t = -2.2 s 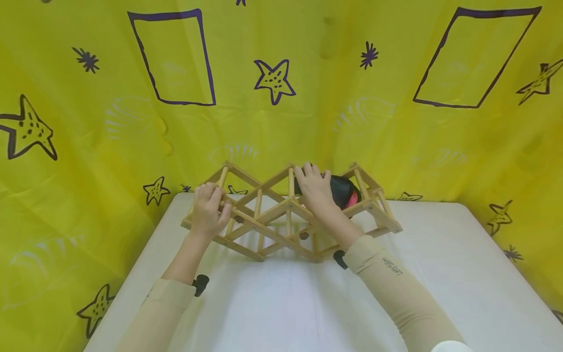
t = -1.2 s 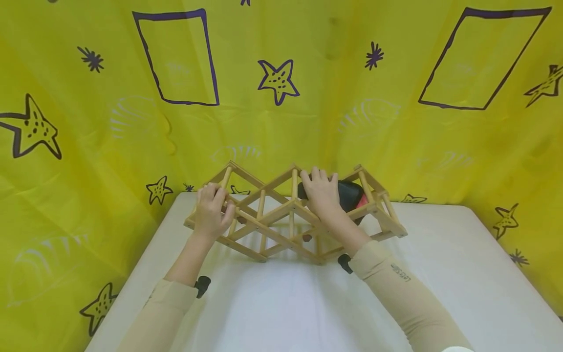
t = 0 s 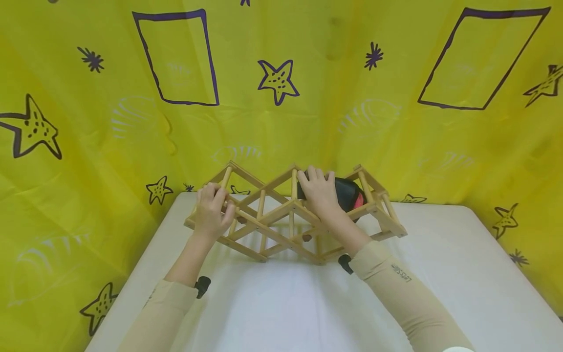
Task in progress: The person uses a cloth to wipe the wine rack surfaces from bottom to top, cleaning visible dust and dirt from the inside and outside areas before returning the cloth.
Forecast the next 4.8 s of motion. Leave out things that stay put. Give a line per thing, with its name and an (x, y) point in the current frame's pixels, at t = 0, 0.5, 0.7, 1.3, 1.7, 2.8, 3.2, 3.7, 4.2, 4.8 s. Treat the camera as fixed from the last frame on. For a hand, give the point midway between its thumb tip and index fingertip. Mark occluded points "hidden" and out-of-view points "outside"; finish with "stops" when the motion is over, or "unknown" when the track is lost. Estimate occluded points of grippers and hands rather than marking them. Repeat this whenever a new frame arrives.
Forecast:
wooden lattice wine rack: (294, 212) (294, 212) (293, 213) (294, 212) (294, 212) (321, 215) (327, 215) stops
black and pink cleaning cloth: (333, 193) (335, 194) (333, 193) (335, 191) (336, 179) (364, 271) (363, 271) (359, 264) stops
left hand: (231, 201) (230, 200) (230, 200) (231, 200) (231, 200) (259, 205) (264, 205) stops
right hand: (306, 191) (307, 191) (305, 191) (313, 184) (319, 167) (340, 264) (343, 262) (340, 255) (337, 248) (335, 251)

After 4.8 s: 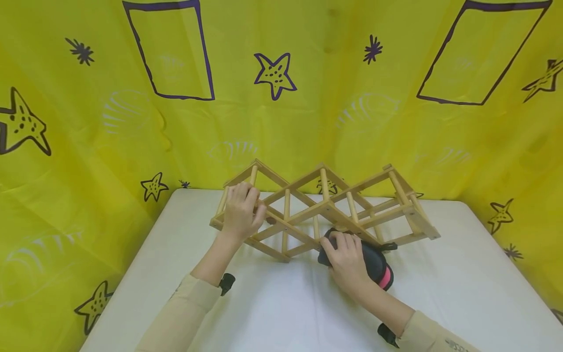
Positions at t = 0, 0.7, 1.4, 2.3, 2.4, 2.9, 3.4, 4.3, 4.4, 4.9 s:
black and pink cleaning cloth: (357, 260) (355, 262) (359, 263) (355, 264) (350, 266) (359, 264) (359, 264) (356, 271) (353, 269) (317, 254)
left hand: (262, 201) (262, 201) (261, 201) (261, 201) (262, 201) (261, 201) (261, 201) (265, 204) (269, 204) (273, 206)
right hand: (333, 248) (331, 250) (339, 251) (334, 251) (330, 253) (336, 250) (337, 251) (335, 258) (331, 258) (298, 246)

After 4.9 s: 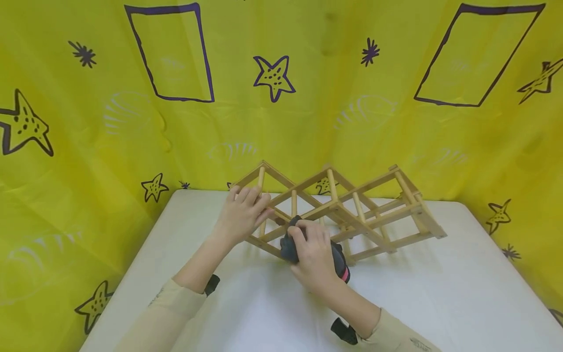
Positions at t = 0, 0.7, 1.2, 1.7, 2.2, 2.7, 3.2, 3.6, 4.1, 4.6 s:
black and pink cleaning cloth: (316, 252) (297, 243) (300, 245) (304, 249) (316, 256) (306, 250) (305, 247) (311, 252) (330, 265) (371, 279)
right hand: (296, 244) (276, 233) (279, 233) (281, 237) (289, 245) (281, 241) (280, 238) (285, 243) (306, 264) (348, 276)

